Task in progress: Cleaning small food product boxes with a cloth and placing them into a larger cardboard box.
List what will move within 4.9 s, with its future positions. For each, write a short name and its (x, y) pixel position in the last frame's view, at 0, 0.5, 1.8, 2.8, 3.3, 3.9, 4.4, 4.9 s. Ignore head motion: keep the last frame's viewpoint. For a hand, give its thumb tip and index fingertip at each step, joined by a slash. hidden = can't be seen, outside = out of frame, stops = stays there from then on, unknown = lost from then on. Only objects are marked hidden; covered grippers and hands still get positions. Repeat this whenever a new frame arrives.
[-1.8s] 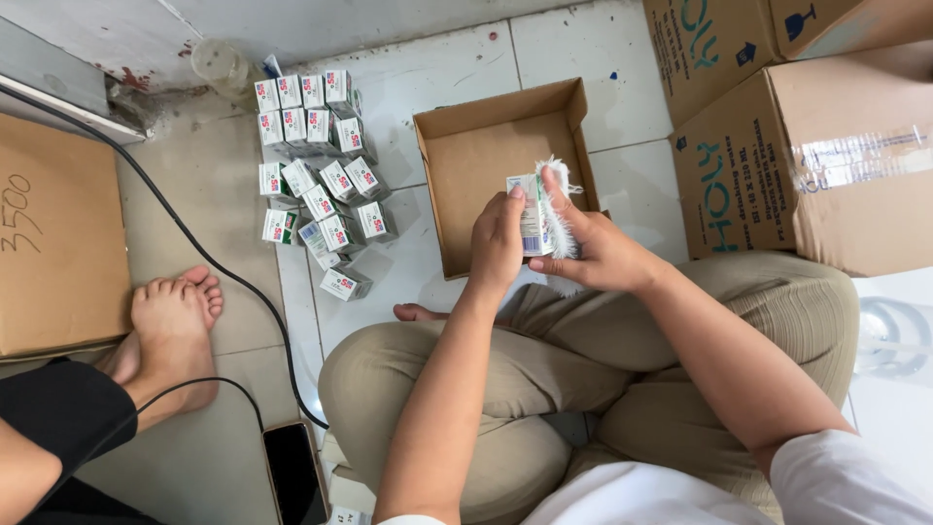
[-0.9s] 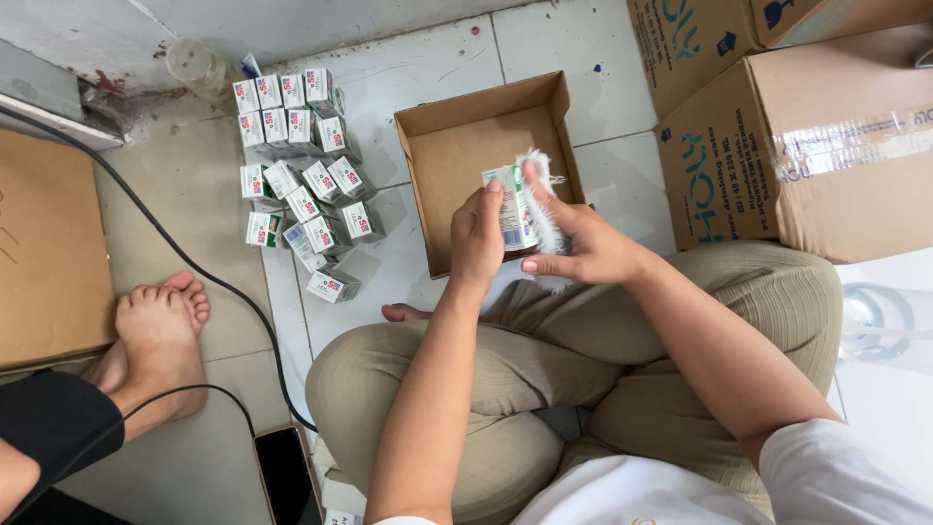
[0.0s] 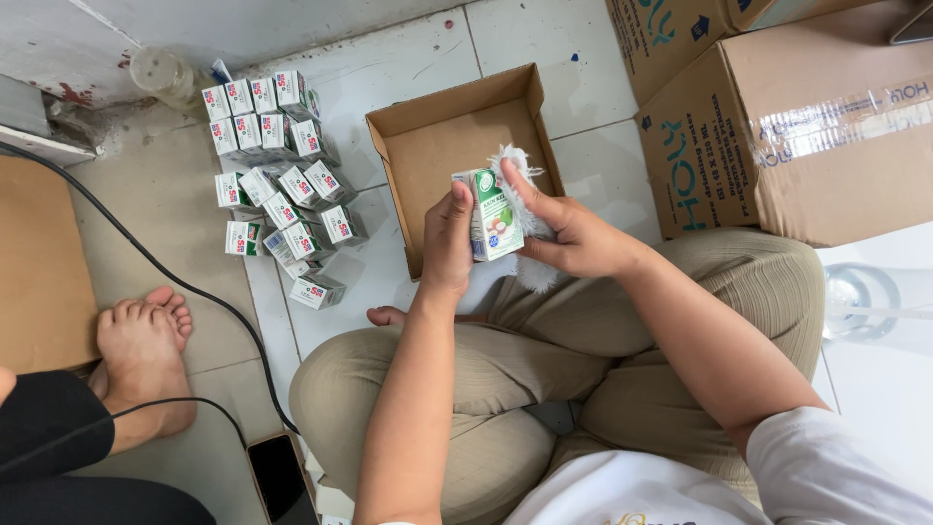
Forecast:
white fluffy cloth: (525, 209) (550, 207) (517, 231) (526, 192) (524, 184) (519, 204) (519, 200) (518, 212)
left hand: (466, 182)/(504, 192) (444, 177)/(497, 183) (446, 179)/(486, 186) (470, 186)/(506, 194) (491, 188)/(518, 209) (469, 179)/(497, 195) (490, 188)/(496, 205) (467, 179)/(496, 200)
right hand: (515, 252)/(503, 173) (561, 212)/(534, 210) (535, 228)/(508, 239) (535, 197)/(520, 191) (535, 193)/(516, 188) (538, 205)/(509, 204) (528, 205)/(502, 193) (539, 214)/(507, 213)

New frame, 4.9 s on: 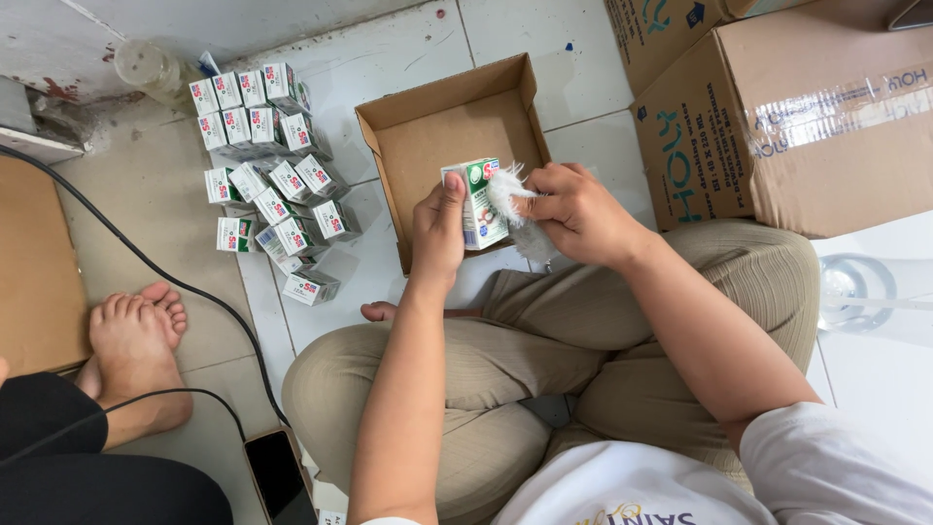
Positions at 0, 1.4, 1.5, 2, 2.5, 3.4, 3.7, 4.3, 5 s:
small green and white carton: (477, 203) (490, 212) (496, 214) (475, 200) (445, 192) (475, 228) (500, 255) (553, 319) (520, 235)
white fluffy cloth: (513, 204) (511, 195) (512, 185) (502, 208) (497, 219) (515, 248) (532, 268) (587, 356) (553, 265)
left hand: (460, 171)/(491, 192) (484, 179)/(500, 201) (489, 182)/(502, 203) (442, 171)/(481, 190) (400, 165)/(445, 165) (434, 198)/(486, 196) (467, 222)/(516, 217) (511, 288)/(572, 270) (468, 200)/(535, 197)
right hand: (535, 206)/(502, 205) (523, 210)/(513, 212) (525, 206)/(513, 205) (522, 210)/(491, 210) (526, 221)/(499, 221) (541, 264)/(501, 257) (557, 278)/(524, 269) (619, 349)/(572, 345) (593, 262)/(532, 238)

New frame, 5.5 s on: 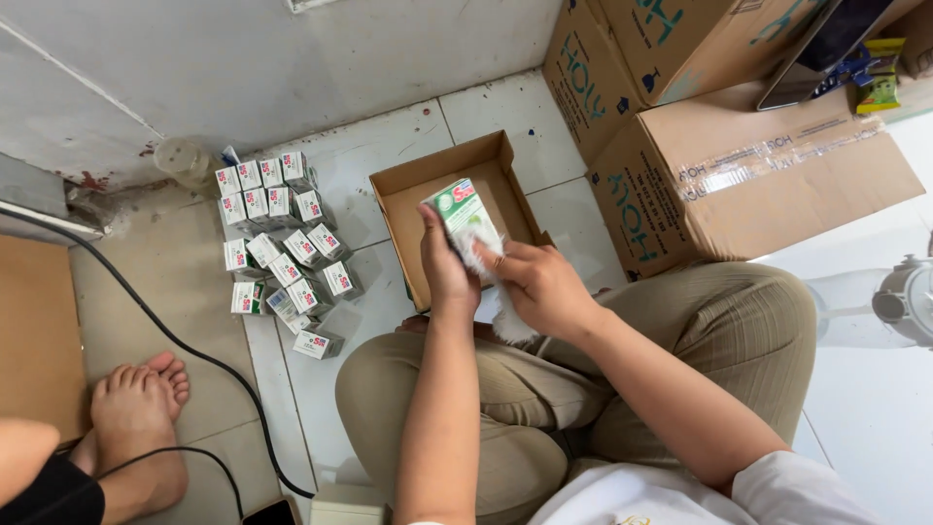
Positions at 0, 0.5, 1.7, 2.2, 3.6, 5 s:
small green and white carton: (462, 222) (437, 233) (466, 249) (471, 243) (461, 243) (478, 250)
white fluffy cloth: (491, 268) (464, 273) (473, 224) (460, 230) (466, 243) (493, 224)
left hand: (425, 205)/(464, 200) (398, 220)/(430, 208) (429, 218)/(474, 219) (433, 220)/(479, 225) (422, 221)/(465, 226) (441, 220)/(487, 227)
right hand: (510, 272)/(475, 261) (484, 275)/(461, 272) (469, 250)/(463, 231) (462, 254)/(464, 242) (479, 260)/(456, 224) (504, 244)/(475, 221)

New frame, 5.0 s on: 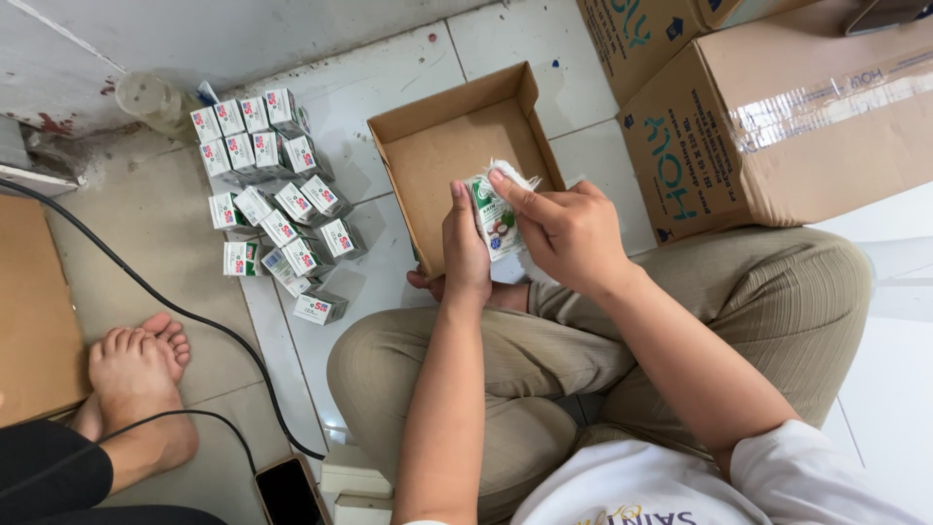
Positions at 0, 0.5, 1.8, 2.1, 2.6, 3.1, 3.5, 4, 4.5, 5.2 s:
small green and white carton: (496, 216) (489, 217) (457, 204) (457, 205) (461, 204) (455, 213) (441, 226) (458, 210) (504, 215) (450, 229)
white fluffy cloth: (515, 187) (504, 185) (521, 212) (489, 206) (493, 235) (510, 304) (511, 338) (499, 316) (532, 328) (477, 302)
left hand: (453, 182)/(506, 188) (451, 187)/(500, 187) (400, 175)/(451, 164) (403, 171)/(460, 167) (412, 175)/(458, 171) (405, 199)/(440, 182) (391, 218)/(438, 192) (404, 203)/(445, 178) (457, 200)/(493, 174) (409, 203)/(441, 198)
right hand: (528, 210)/(494, 183) (517, 212)/(482, 181) (530, 192)/(512, 171) (494, 205)/(469, 184) (506, 230)/(482, 213) (498, 279)/(475, 258) (484, 278)/(458, 251) (490, 272)/(461, 253) (534, 287)/(509, 267) (477, 286)/(448, 266)

